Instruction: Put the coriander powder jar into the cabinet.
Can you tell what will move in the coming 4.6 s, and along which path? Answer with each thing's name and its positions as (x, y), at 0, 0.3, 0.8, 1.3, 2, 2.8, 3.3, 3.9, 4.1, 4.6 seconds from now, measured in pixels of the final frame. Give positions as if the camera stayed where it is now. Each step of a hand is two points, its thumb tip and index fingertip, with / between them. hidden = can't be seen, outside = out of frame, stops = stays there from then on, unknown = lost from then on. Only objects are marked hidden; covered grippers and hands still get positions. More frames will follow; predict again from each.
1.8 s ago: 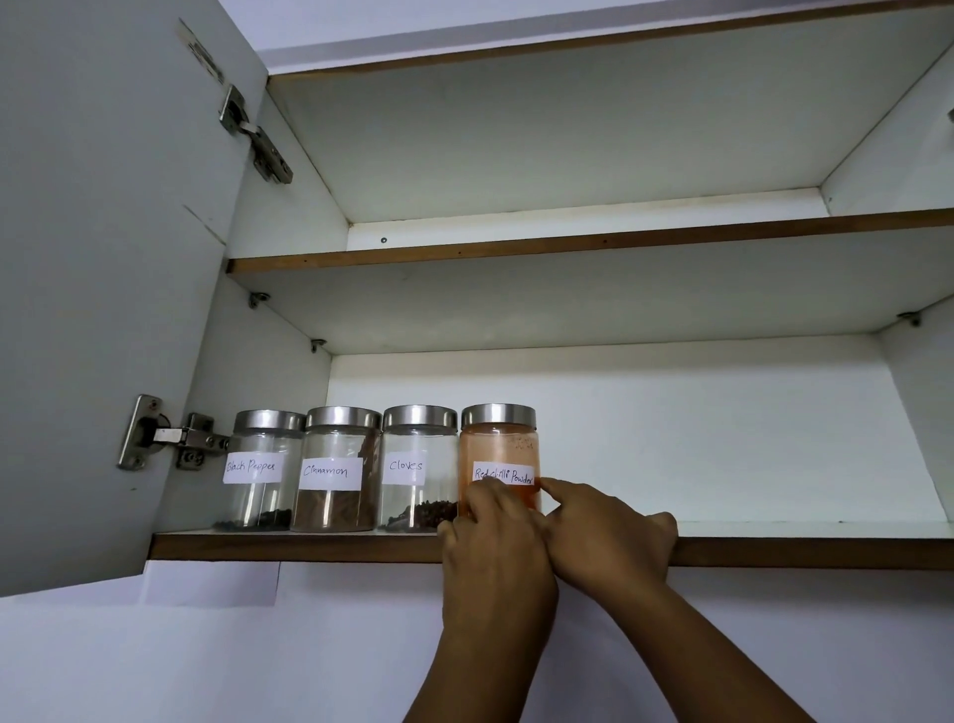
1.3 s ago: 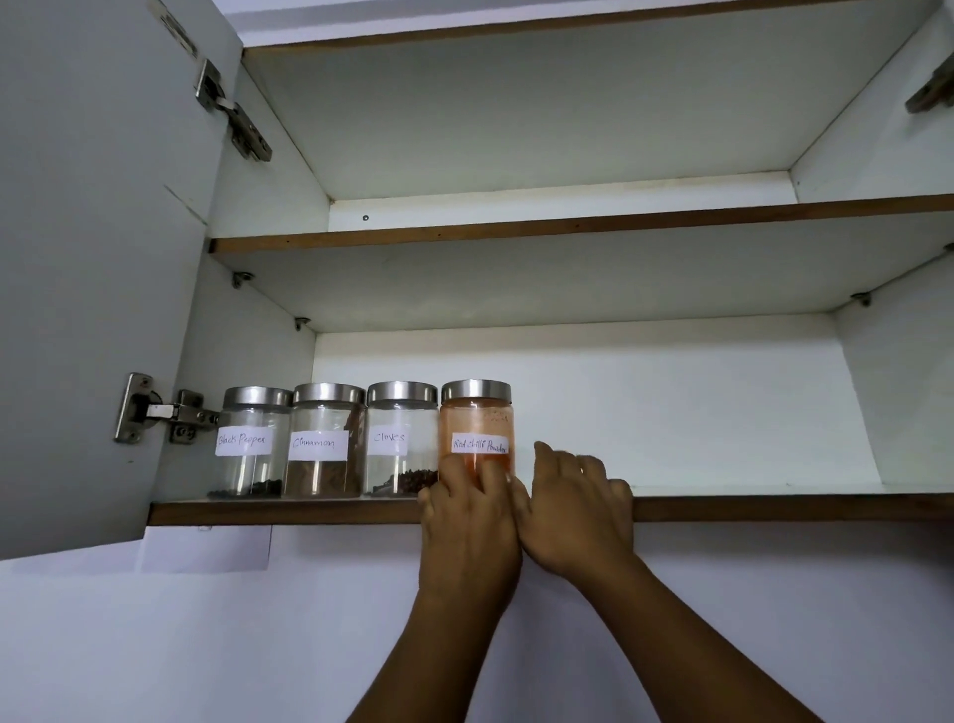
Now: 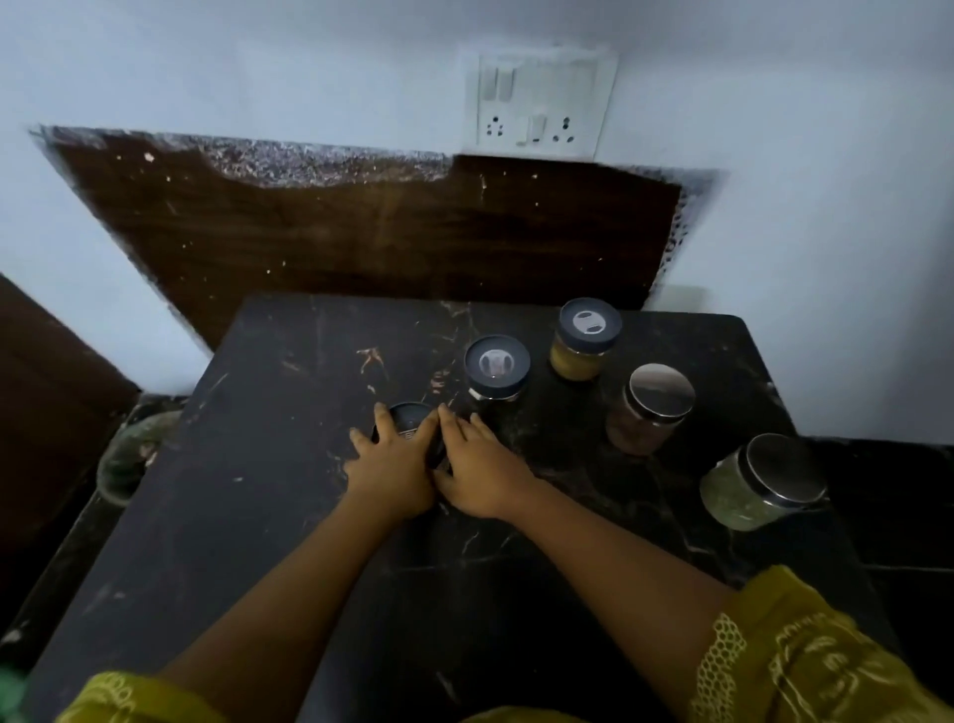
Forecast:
coriander powder jar with grey lid: (411, 440) (411, 463) (408, 408) (396, 375) (469, 15) hidden hidden hidden hidden hidden
left hand: (433, 479)/(436, 403) (429, 483)/(407, 408) (373, 408)/(344, 365) (391, 404)/(330, 305) (460, 98)/outside unknown
right hand: (431, 468)/(444, 402) (422, 487)/(436, 406) (388, 482)/(443, 385) (383, 436)/(447, 318) (458, 157)/outside unknown

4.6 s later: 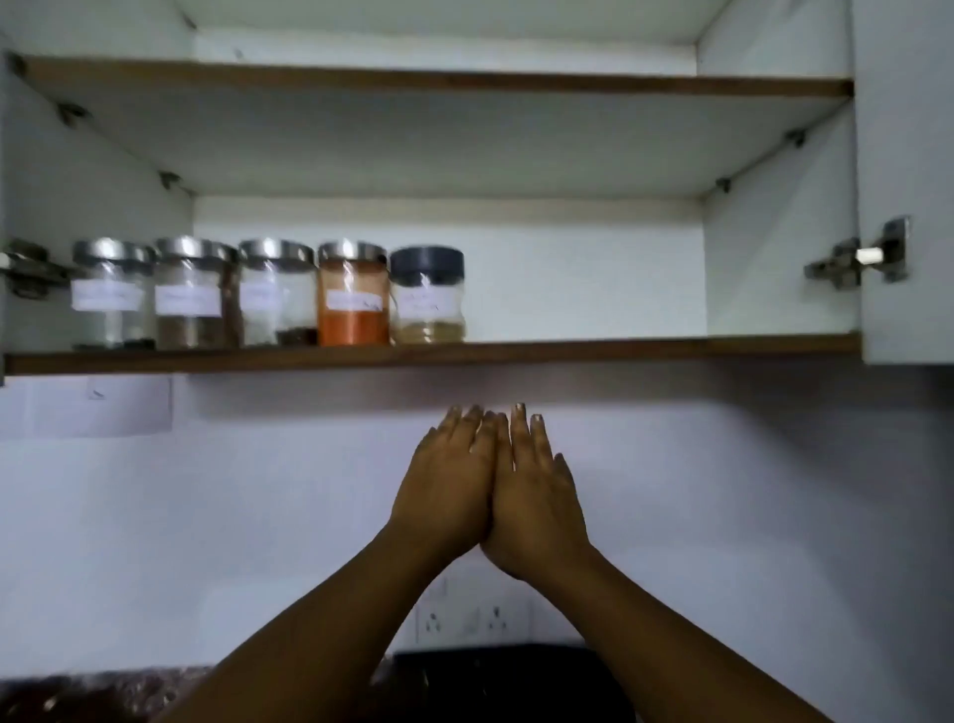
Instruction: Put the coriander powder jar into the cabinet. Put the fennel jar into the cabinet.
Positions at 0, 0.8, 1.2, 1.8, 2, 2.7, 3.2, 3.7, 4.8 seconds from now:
fennel jar with steel lid: outside outside outside outside outside outside (483, 377) (511, 269) (500, 292)
left hand: (492, 471)/(494, 402) outside outside outside outside outside/(385, 637) (478, 419)/(424, 323) (506, 304)/(462, 246) (477, 323)/(482, 293)
right hand: (470, 508)/(496, 408) outside outside outside outside outside/(519, 663) (458, 465)/(526, 329) (492, 317)/(545, 241) (493, 315)/(532, 315)

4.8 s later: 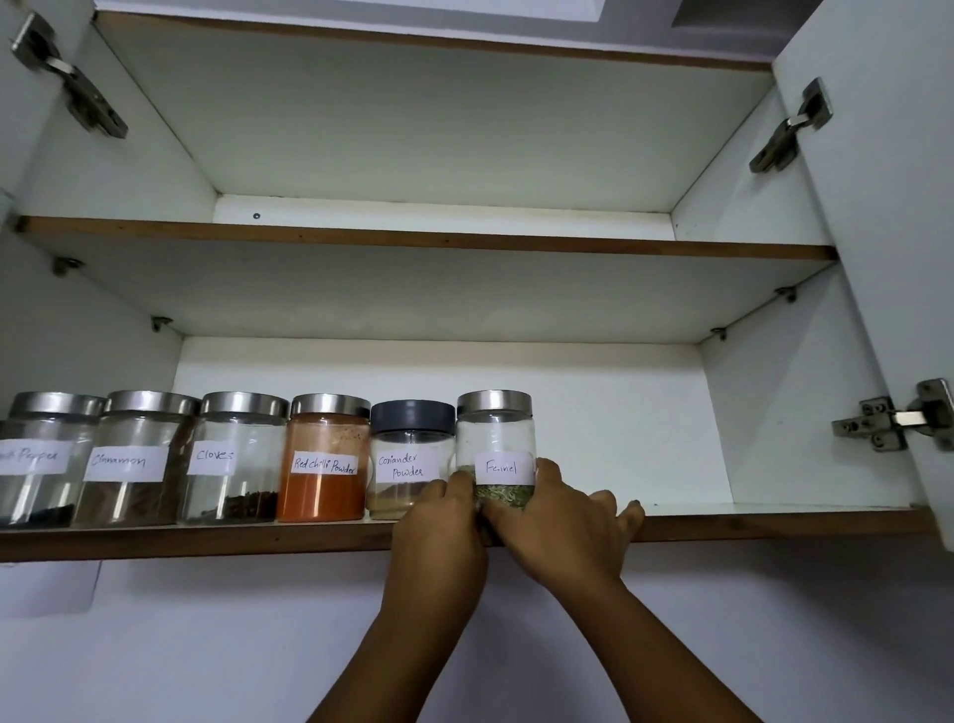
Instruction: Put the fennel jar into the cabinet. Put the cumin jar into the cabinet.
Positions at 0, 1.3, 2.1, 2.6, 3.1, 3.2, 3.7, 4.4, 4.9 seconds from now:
steel-lidded brown spice jar labeled cinnamon: hidden hidden hidden hidden hidden hidden hidden outside (601, 479)
left hand: (467, 493)/(473, 455) outside unknown
right hand: (486, 483)/(532, 478) outside unknown

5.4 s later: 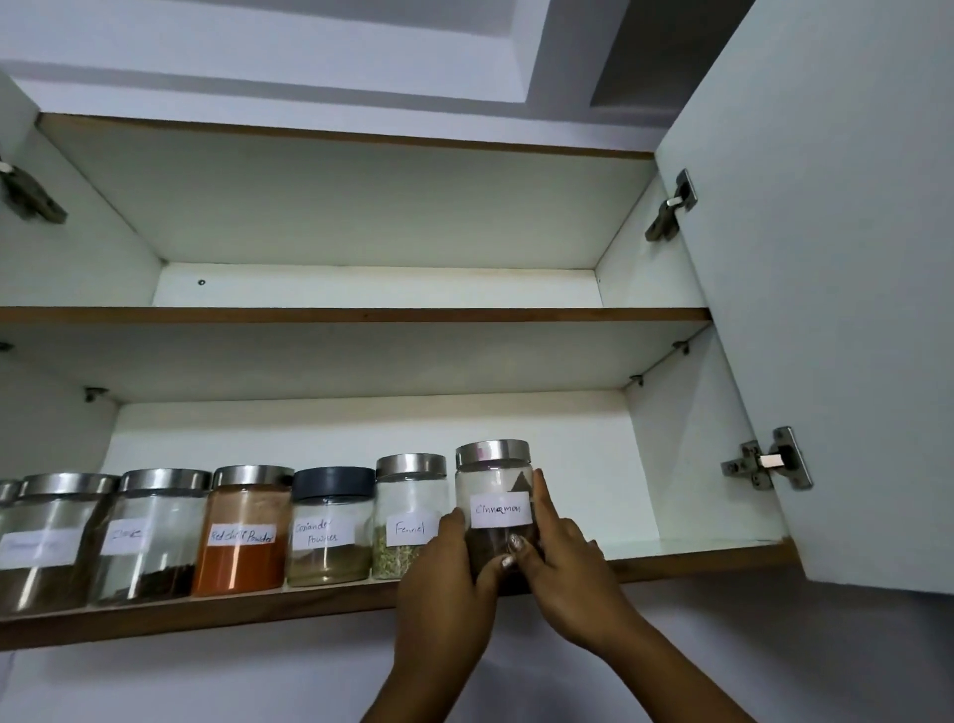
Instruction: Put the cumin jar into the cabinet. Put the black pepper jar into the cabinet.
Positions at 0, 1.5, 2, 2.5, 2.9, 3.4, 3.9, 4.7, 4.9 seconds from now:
left hand: (510, 547)/(485, 506) (485, 684)/(485, 558) outside outside unknown
right hand: (509, 528)/(537, 456) (469, 655)/(502, 552) outside outside unknown

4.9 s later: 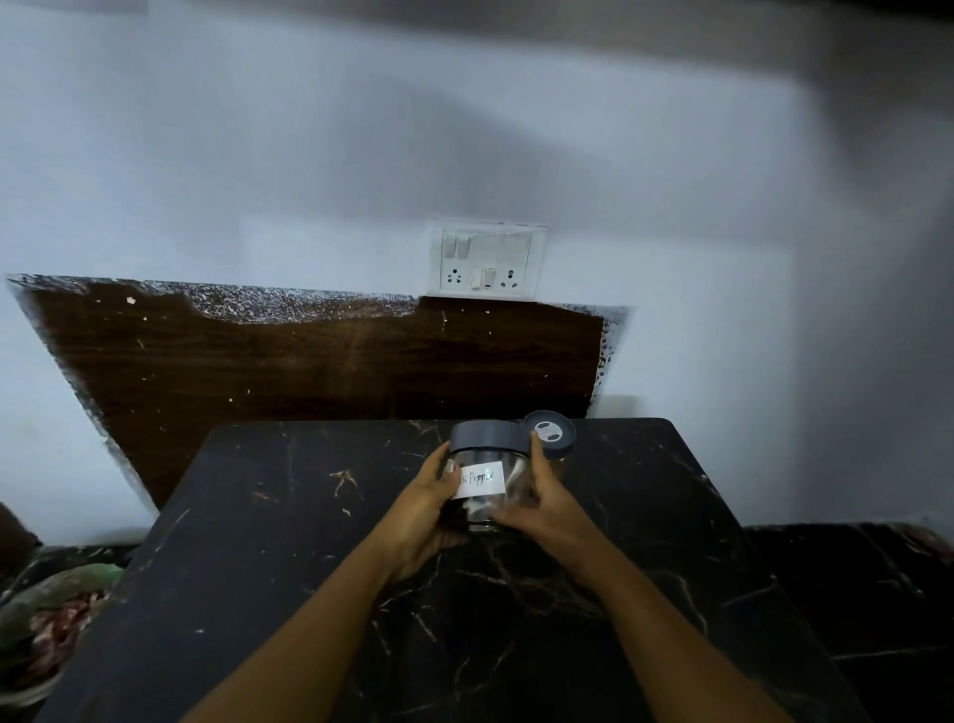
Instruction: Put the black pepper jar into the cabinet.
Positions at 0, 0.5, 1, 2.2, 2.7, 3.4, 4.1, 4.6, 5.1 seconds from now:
black pepper jar with grey lid: (489, 476) (510, 468) (563, 419) outside outside outside outside stops
left hand: (466, 467)/(465, 438) (498, 525)/(462, 416) (545, 468)/(506, 364) outside outside outside outside outside (648, 269)/(663, 198)
right hand: (477, 509)/(525, 432) (500, 517)/(539, 405) (554, 472)/(595, 368) outside outside outside outside outside (627, 294)/(650, 204)

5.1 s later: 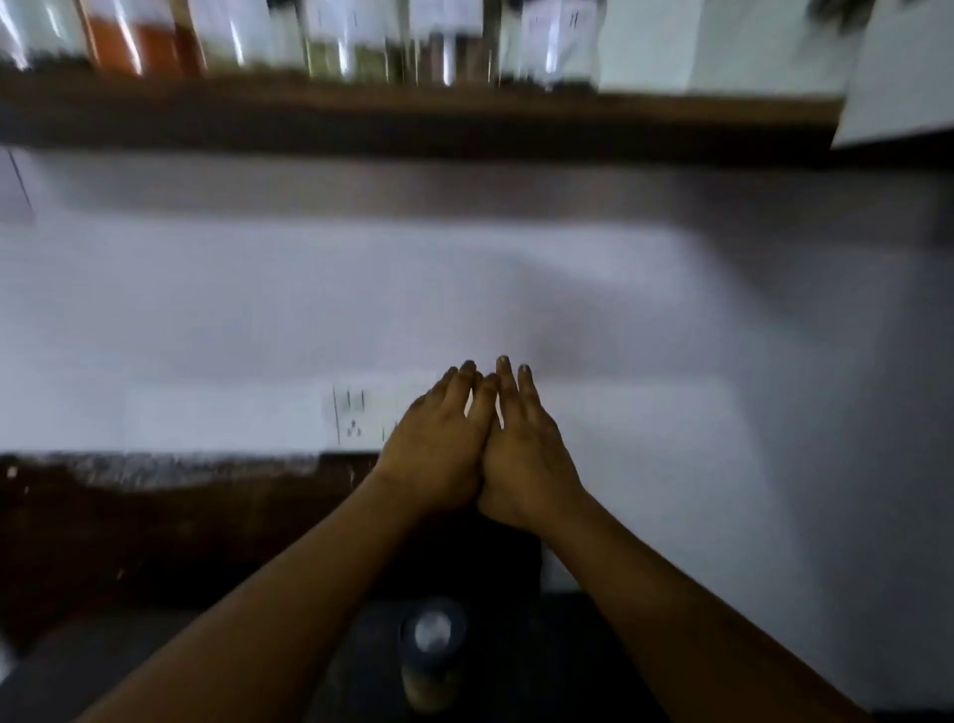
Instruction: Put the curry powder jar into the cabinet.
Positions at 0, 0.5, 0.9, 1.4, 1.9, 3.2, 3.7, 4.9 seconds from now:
garam masala jar with grey lid: (432, 654) (434, 652) (435, 651) (411, 693) (278, 709) outside outside hidden
left hand: (478, 447)/(488, 364) (451, 683)/(447, 584) (422, 692)/(427, 666) (384, 721)/(394, 701) (302, 660)/(292, 604) outside/(160, 657) (129, 706)/(152, 597) (624, 249)/(594, 127)
right hand: (460, 476)/(475, 372) (436, 694)/(442, 589) (441, 687)/(444, 646) outside/(455, 641) outside/(391, 641) outside/(307, 575) (232, 703)/(267, 590) (633, 269)/(753, 122)

